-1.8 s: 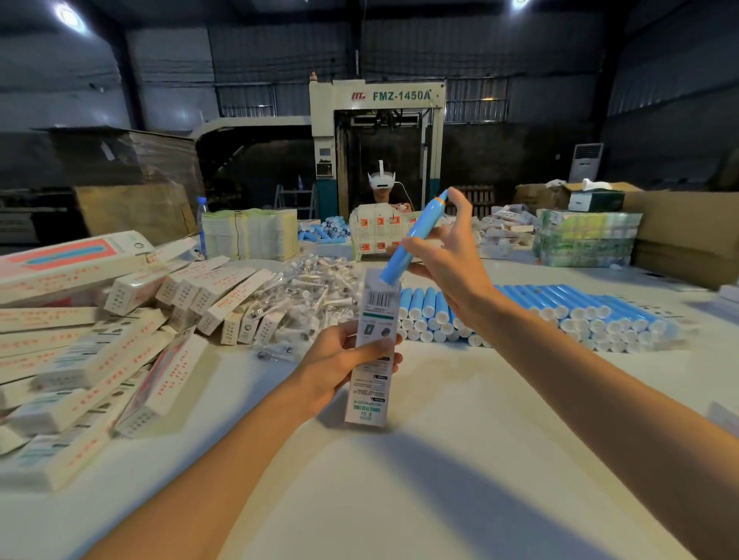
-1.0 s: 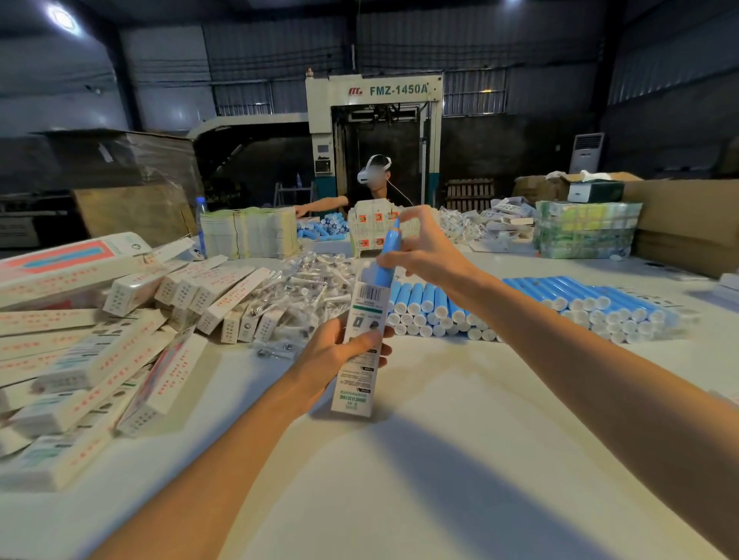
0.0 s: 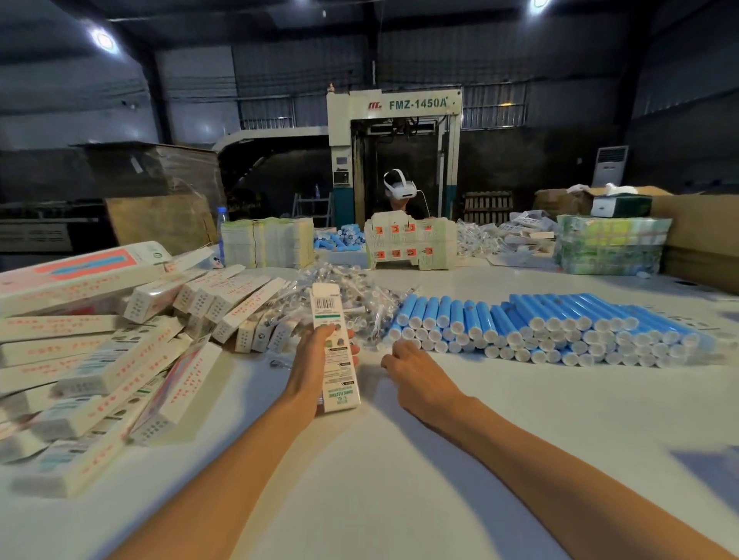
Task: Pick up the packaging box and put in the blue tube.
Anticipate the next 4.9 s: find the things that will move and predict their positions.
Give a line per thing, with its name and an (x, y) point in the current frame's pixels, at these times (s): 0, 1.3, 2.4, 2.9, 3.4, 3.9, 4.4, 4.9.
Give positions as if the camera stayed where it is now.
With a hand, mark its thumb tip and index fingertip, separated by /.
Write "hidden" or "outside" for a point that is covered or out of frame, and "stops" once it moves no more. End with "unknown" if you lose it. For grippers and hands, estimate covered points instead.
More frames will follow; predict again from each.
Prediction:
white printed packaging box: (335, 349) (422, 364) (418, 376) (415, 381) (401, 386) (399, 385) (396, 388) (395, 396)
plastic-wrapped brush head: (388, 345) (421, 272) hidden hidden hidden hidden hidden hidden
left hand: (332, 327)/(342, 325) (429, 355)/(420, 332) (426, 354)/(407, 302) (450, 382)/(405, 304) (428, 389)/(404, 303) (425, 396)/(398, 295) (398, 321)/(396, 303) (395, 320)/(394, 313)
right hand: (408, 375)/(389, 366) (413, 281)/(414, 271) (428, 320)/(425, 305) (427, 296)/(424, 286) (425, 305)/(423, 304) (424, 311)/(424, 308) (418, 327)/(412, 302) (413, 327)/(408, 311)

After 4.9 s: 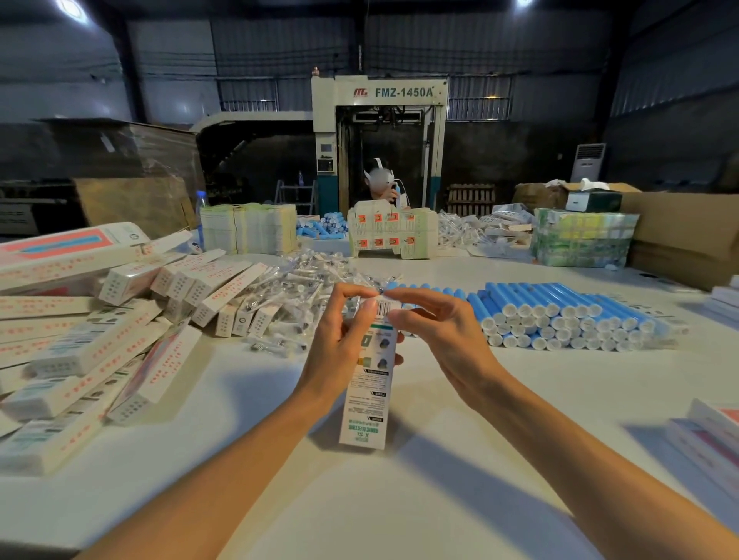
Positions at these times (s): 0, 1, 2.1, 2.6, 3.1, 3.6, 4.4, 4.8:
white printed packaging box: (372, 373) (391, 358) outside outside stops
white printed packaging box: (157, 373) (157, 373) (157, 373) (157, 373) (157, 373) (194, 369) (385, 344) (400, 338)
left hand: (373, 302)/(373, 297) (355, 300)/(370, 298) (407, 390)/(427, 397) (405, 386)/(421, 391) (261, 332)/(241, 312) (221, 345)/(209, 341) (380, 323)/(401, 329) (404, 326)/(406, 318)
right hand: (391, 309)/(386, 294) (388, 327)/(369, 326) outside (442, 320)/(453, 341) (387, 353)/(397, 373) (387, 354)/(400, 375) (495, 296)/(501, 293) (489, 297)/(497, 271)

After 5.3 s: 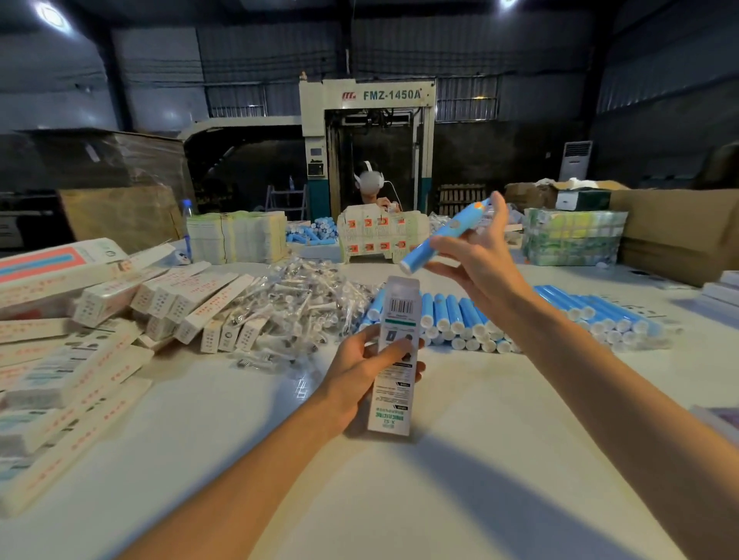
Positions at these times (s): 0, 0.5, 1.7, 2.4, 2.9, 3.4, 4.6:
white printed packaging box: (396, 360) (399, 360) (301, 330) (370, 353) (420, 370) (414, 368) (412, 371)
blue tube: (445, 237) (425, 263) hidden hidden hidden hidden hidden
plastic-wrapped brush head: hidden hidden hidden (427, 316) (439, 267) (416, 289) hidden
left hand: (412, 343)/(404, 330) (412, 342)/(407, 327) (317, 315)/(318, 312) (386, 334)/(381, 322) (432, 351)/(422, 336) (423, 344)/(415, 331) (421, 347)/(408, 295)
right hand: (430, 246)/(489, 191) (415, 282)/(424, 224) (331, 309)/(337, 299) (432, 306)/(433, 294) (444, 254)/(454, 238) (423, 281)/(417, 281) (428, 293)/(426, 284)

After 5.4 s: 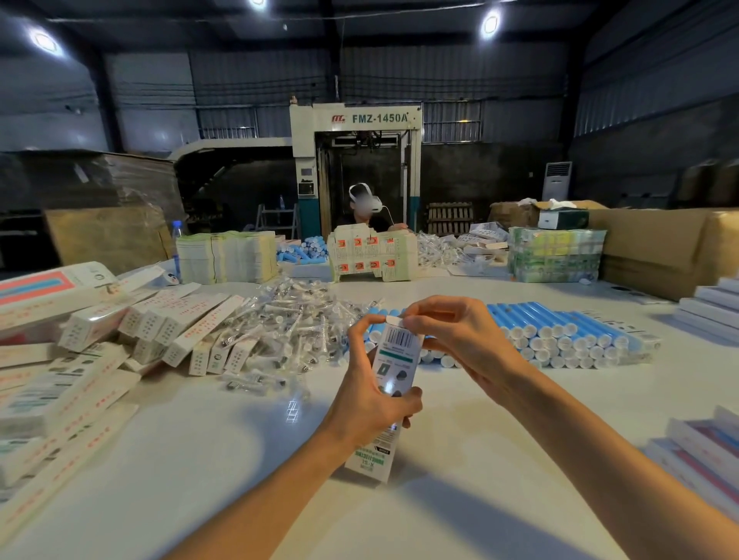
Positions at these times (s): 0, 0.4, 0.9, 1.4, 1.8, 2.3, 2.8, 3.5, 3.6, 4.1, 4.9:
white printed packaging box: (385, 400) (383, 401) (381, 403) (375, 407) (496, 395) outside outside outside outside hidden hidden
left hand: (417, 396)/(385, 319) (412, 393)/(386, 315) (413, 388)/(386, 323) (387, 349)/(354, 324) (424, 379)/(413, 345) (430, 419)/(447, 419) (428, 431)/(446, 420) (421, 424)/(446, 422) (417, 422)/(431, 414) (349, 387)/(348, 376) (96, 385)/(57, 363)
right hand: (406, 323)/(404, 322) (406, 321)/(402, 327) (405, 337)/(399, 325) (383, 358)/(363, 344) (473, 372)/(471, 344) outside outside (512, 320)/(511, 335) (450, 332)/(450, 344) (408, 376)/(402, 388) (398, 377)/(394, 391)

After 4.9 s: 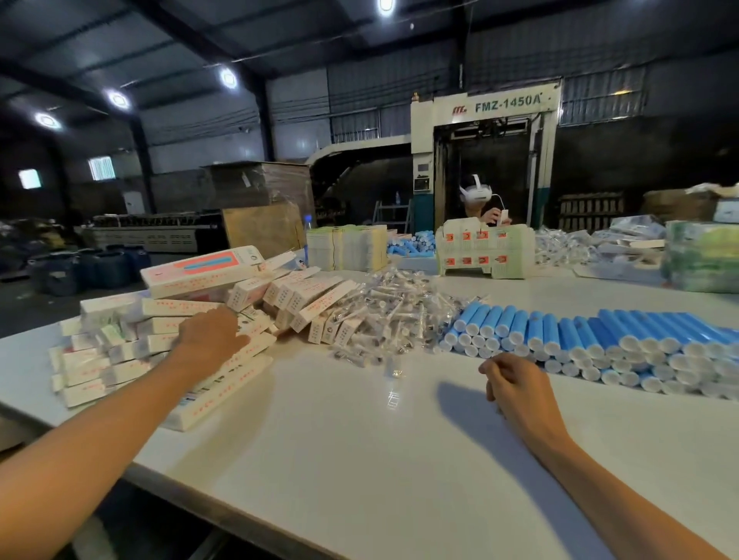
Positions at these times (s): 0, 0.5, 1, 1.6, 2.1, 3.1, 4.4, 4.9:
white printed packaging box: (231, 330) (346, 349) (431, 357) (436, 356) (436, 354) (436, 358) (344, 336) (344, 334)
blue tube: hidden hidden hidden (536, 324) (549, 339) (490, 257) hidden hidden
left hand: (247, 336)/(226, 316) (367, 367)/(356, 336) (469, 362)/(456, 355) (451, 342)/(462, 343) (456, 345)/(460, 338) (462, 349)/(460, 340) (346, 318)/(352, 326) (349, 319)/(356, 323)
right hand: (489, 369)/(484, 382) (485, 367)/(477, 379) (545, 320)/(550, 311) (547, 341)/(548, 331) (548, 376)/(555, 343) (473, 261)/(512, 222) (417, 365)/(408, 346) (423, 368)/(410, 352)

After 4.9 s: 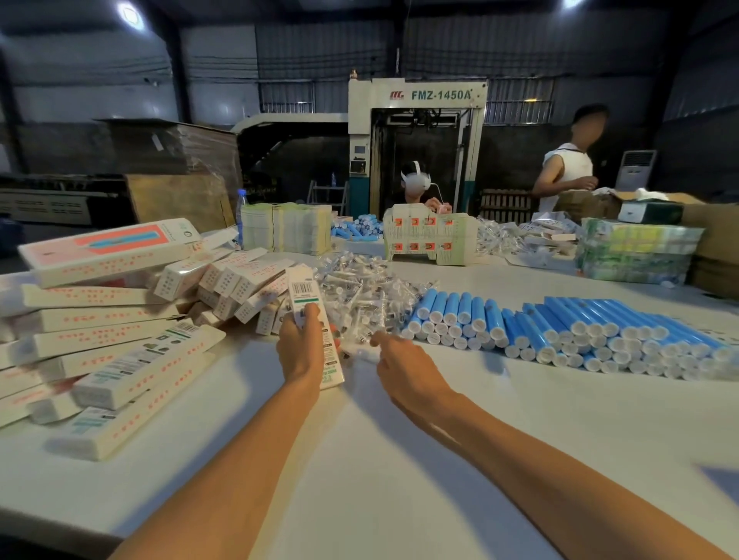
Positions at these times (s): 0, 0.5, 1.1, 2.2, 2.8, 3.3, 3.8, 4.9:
white printed packaging box: (315, 328) (420, 355) (450, 363) (454, 363) (447, 372) (444, 373) (446, 372) (438, 378)
plastic-wrapped brush head: (365, 352) (514, 294) (458, 281) hidden hidden hidden hidden hidden
left hand: (311, 309)/(318, 312) (428, 351)/(434, 344) (465, 362)/(454, 342) (485, 369)/(461, 293) (475, 379)/(461, 300) (469, 378)/(455, 300) (473, 384)/(467, 296) (479, 358)/(465, 303)
right hand: (392, 359)/(377, 343) (512, 301)/(510, 281) (453, 277)/(463, 266) (466, 332)/(478, 307) (487, 298)/(478, 292) (485, 298)/(470, 294) (484, 305)/(472, 304) (477, 314)/(472, 318)

